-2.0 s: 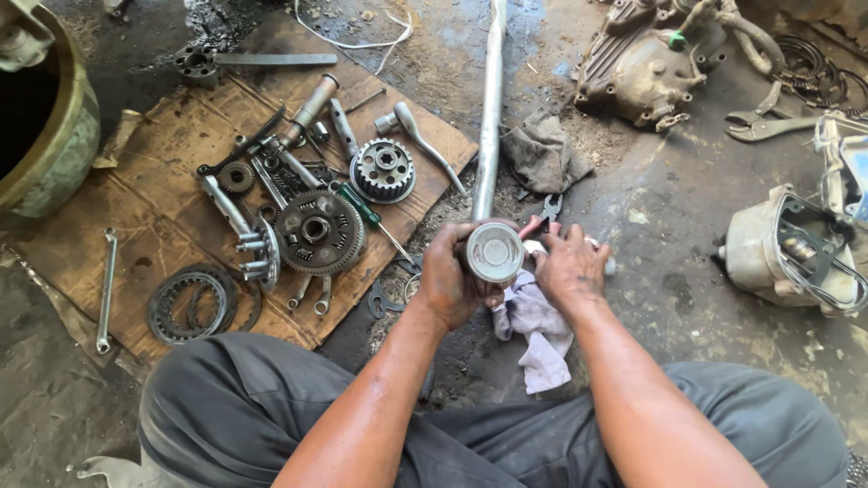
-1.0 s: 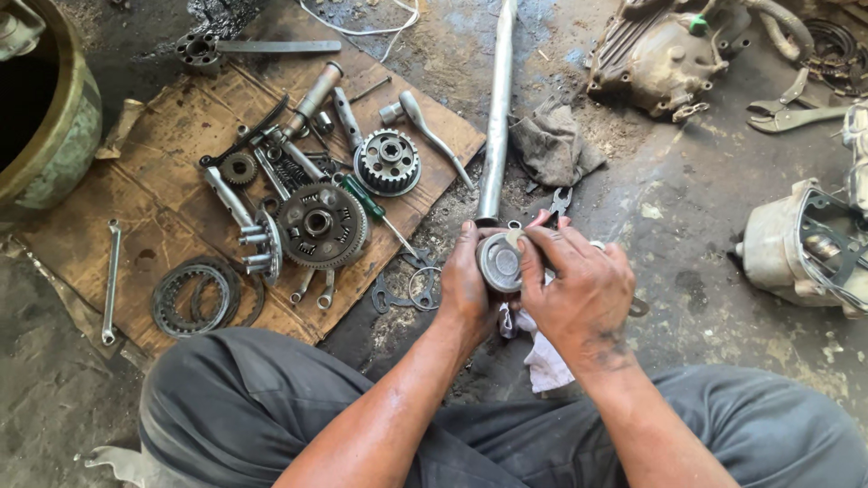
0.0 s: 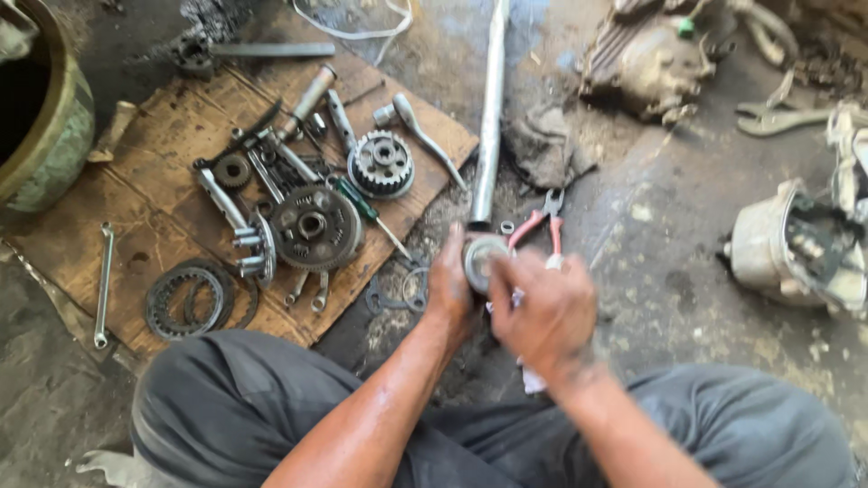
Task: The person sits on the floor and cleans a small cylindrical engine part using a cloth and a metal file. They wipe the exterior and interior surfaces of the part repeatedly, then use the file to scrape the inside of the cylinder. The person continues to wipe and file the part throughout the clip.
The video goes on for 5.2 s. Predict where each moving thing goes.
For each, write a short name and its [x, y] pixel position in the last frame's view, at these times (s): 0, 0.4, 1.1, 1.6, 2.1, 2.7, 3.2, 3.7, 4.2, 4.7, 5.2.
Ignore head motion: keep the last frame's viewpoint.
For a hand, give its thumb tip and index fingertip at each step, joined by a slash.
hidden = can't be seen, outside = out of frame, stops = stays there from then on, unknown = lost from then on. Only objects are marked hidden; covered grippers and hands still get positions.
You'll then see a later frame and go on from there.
small metal piston: [484, 262] [490, 259] [496, 251] [476, 240] [473, 239] [469, 237] [465, 232] [478, 233] [463, 254] [455, 256] [448, 255]
flat metal file: [536, 287] [530, 274] [536, 256] [551, 231] [534, 232] [535, 230] [508, 259] [567, 262] [508, 256] [491, 259] [459, 264]
pale lavender cloth: [530, 352] [530, 352] [530, 352] [530, 352] [530, 352] [530, 352] [530, 352] [530, 352] [530, 352] [558, 340] [536, 326]
left hand: [455, 225]/[493, 236] [461, 217]/[498, 234] [477, 220]/[499, 227] [415, 202]/[479, 218] [419, 206]/[470, 219] [420, 207]/[474, 219] [415, 214]/[454, 210] [455, 200]/[472, 214] [470, 233]/[457, 235] [470, 279]/[443, 226] [459, 280]/[433, 233]
right hand: [498, 265]/[501, 254] [505, 260]/[515, 256] [513, 246]/[514, 255] [548, 248]/[549, 216] [524, 247]/[515, 226] [527, 238]/[526, 219] [502, 254]/[501, 235] [571, 230]/[554, 214] [509, 267]/[513, 237] [499, 280]/[500, 243] [472, 304]/[471, 259]

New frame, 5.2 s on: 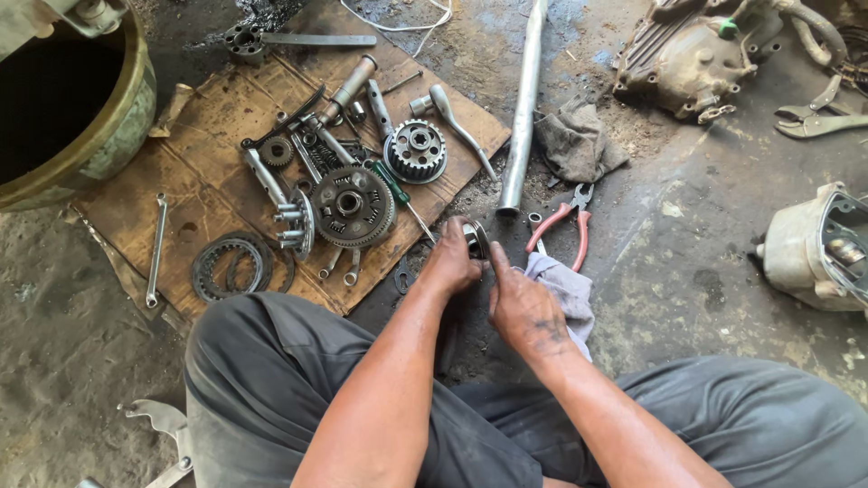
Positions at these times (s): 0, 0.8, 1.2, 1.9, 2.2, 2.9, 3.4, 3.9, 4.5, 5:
small metal piston: [475, 241] [477, 241] [477, 242] [481, 237] [479, 236] [482, 236] [482, 235] [488, 206] [464, 199] [505, 219]
flat metal file: [486, 248] [511, 249] [597, 221] [507, 248] [495, 240] [494, 236] [491, 218] [557, 240] [498, 235] [533, 229]
pale lavender cloth: [562, 298] [498, 305] [478, 288] stops
left hand: [484, 266]/[462, 219] [492, 265]/[464, 217] [491, 265]/[469, 217] [495, 258]/[473, 214] [493, 258]/[472, 213] [497, 260]/[474, 215] [498, 258]/[476, 213] [520, 230]/[487, 172] [423, 166]/[466, 163] [469, 188]/[502, 193]
right hand: [496, 287]/[498, 243] [526, 273]/[524, 257] [638, 203]/[618, 204] [507, 255]/[515, 246] [501, 259]/[511, 258] [496, 255]/[506, 239] [495, 227]/[504, 220] [562, 275]/[573, 227] [510, 270]/[511, 229] [524, 231]/[529, 196]

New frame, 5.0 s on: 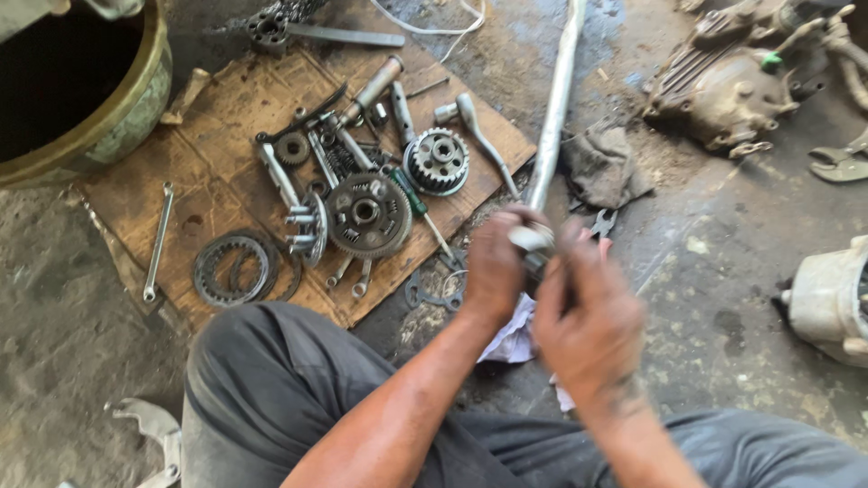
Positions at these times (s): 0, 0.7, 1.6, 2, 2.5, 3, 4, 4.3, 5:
small metal piston: [532, 247] [498, 233] [500, 235] [484, 238] [489, 241] [483, 241] [489, 239] [533, 266] [470, 234]
flat metal file: [568, 264] [530, 268] [531, 271] [514, 270] [524, 269] [513, 265] [530, 277] [549, 239] [505, 292]
left hand: [497, 212]/[530, 219] [471, 191]/[500, 194] [499, 208]/[520, 217] [465, 203]/[497, 217] [464, 211]/[497, 220] [452, 204]/[499, 218] [466, 202]/[495, 204] [534, 226]/[523, 247] [427, 172]/[483, 207]
right hand: [558, 265]/[567, 230] [532, 302]/[540, 265] [530, 305]/[542, 269] [520, 308]/[526, 276] [525, 299]/[536, 264] [518, 309]/[521, 274] [530, 309]/[539, 271] [548, 275]/[552, 249] [515, 336]/[516, 298]

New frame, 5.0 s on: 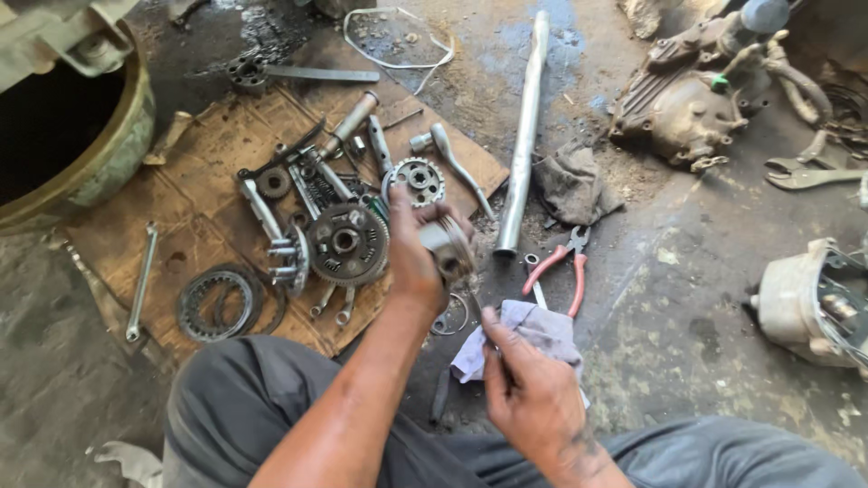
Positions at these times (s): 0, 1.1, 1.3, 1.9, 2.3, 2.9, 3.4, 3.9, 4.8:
small metal piston: [446, 249] [487, 271] [484, 269] [436, 248] [457, 252] [462, 261] [460, 263] [487, 268] [461, 262]
flat metal file: [479, 305] [507, 253] [509, 274] [512, 291] [494, 288] [484, 283] [484, 294] [508, 249] [481, 289]
left hand: [402, 191]/[458, 223] [446, 215]/[491, 244] [443, 210]/[483, 243] [388, 199]/[428, 208] [411, 202]/[449, 215] [427, 224]/[459, 234] [446, 226]/[477, 234] [477, 213]/[498, 229] [459, 218]/[479, 239]
right hand: [490, 348]/[489, 310] [509, 284]/[517, 251] [508, 298]/[513, 262] [514, 322]/[517, 284] [498, 317]/[502, 273] [489, 306]/[491, 273] [481, 327]/[484, 281] [505, 279]/[521, 236] [481, 323]/[487, 276]

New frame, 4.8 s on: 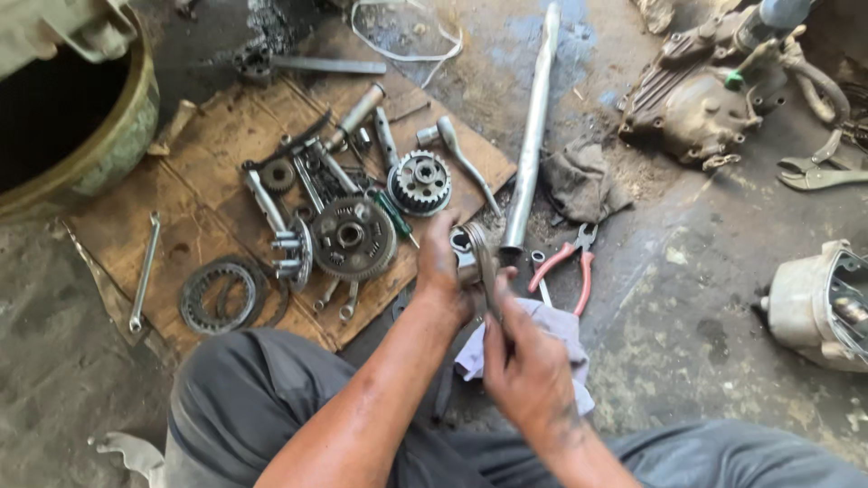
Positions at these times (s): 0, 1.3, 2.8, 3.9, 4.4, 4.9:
small metal piston: [469, 255] [502, 273] [459, 251] [479, 253] [471, 245] [457, 240]
flat metal file: [491, 282] [527, 243] [484, 276] [501, 260] [494, 269] [479, 264]
left hand: [468, 210]/[488, 232] [483, 205]/[508, 254] [412, 201]/[461, 225] [453, 210]/[471, 223] [452, 199]/[474, 218] [408, 196]/[462, 221]
right hand: [490, 316]/[497, 269] [517, 272]/[535, 236] [494, 312]/[495, 274] [500, 287]/[501, 249] [501, 310]/[503, 265] [483, 305]/[489, 263]

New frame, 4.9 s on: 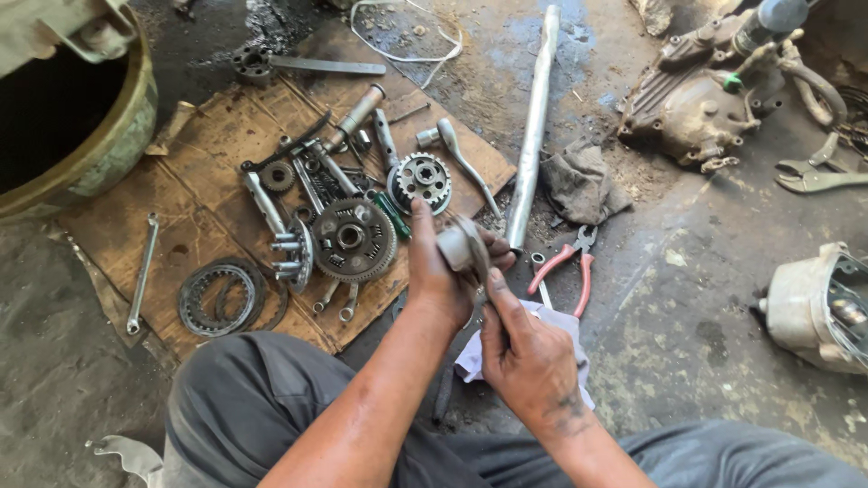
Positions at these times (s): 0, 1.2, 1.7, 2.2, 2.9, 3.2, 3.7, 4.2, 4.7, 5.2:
small metal piston: [461, 247] [486, 271] [482, 264] [502, 286] [474, 260] [496, 273] [469, 254] [512, 285] [462, 268] [486, 274]
flat metal file: [484, 271] [517, 280] [510, 288] [531, 259] [502, 287] [524, 284] [502, 281] [535, 242] [491, 289] [514, 248]
left hand: [413, 203]/[466, 228] [461, 222]/[482, 242] [457, 218]/[485, 237] [480, 217]/[502, 249] [453, 207]/[476, 229] [478, 213]/[497, 248] [432, 211]/[474, 228] [501, 246]/[503, 274] [464, 234]/[479, 246] [472, 234]/[489, 253]
right hand: [487, 311]/[494, 270] [508, 301]/[518, 259] [504, 320]/[509, 270] [528, 283]/[548, 242] [504, 319]/[512, 272] [516, 310]/[521, 270] [503, 319]/[516, 279] [533, 273]/[544, 237] [491, 324]/[497, 275] [503, 295]/[514, 254]

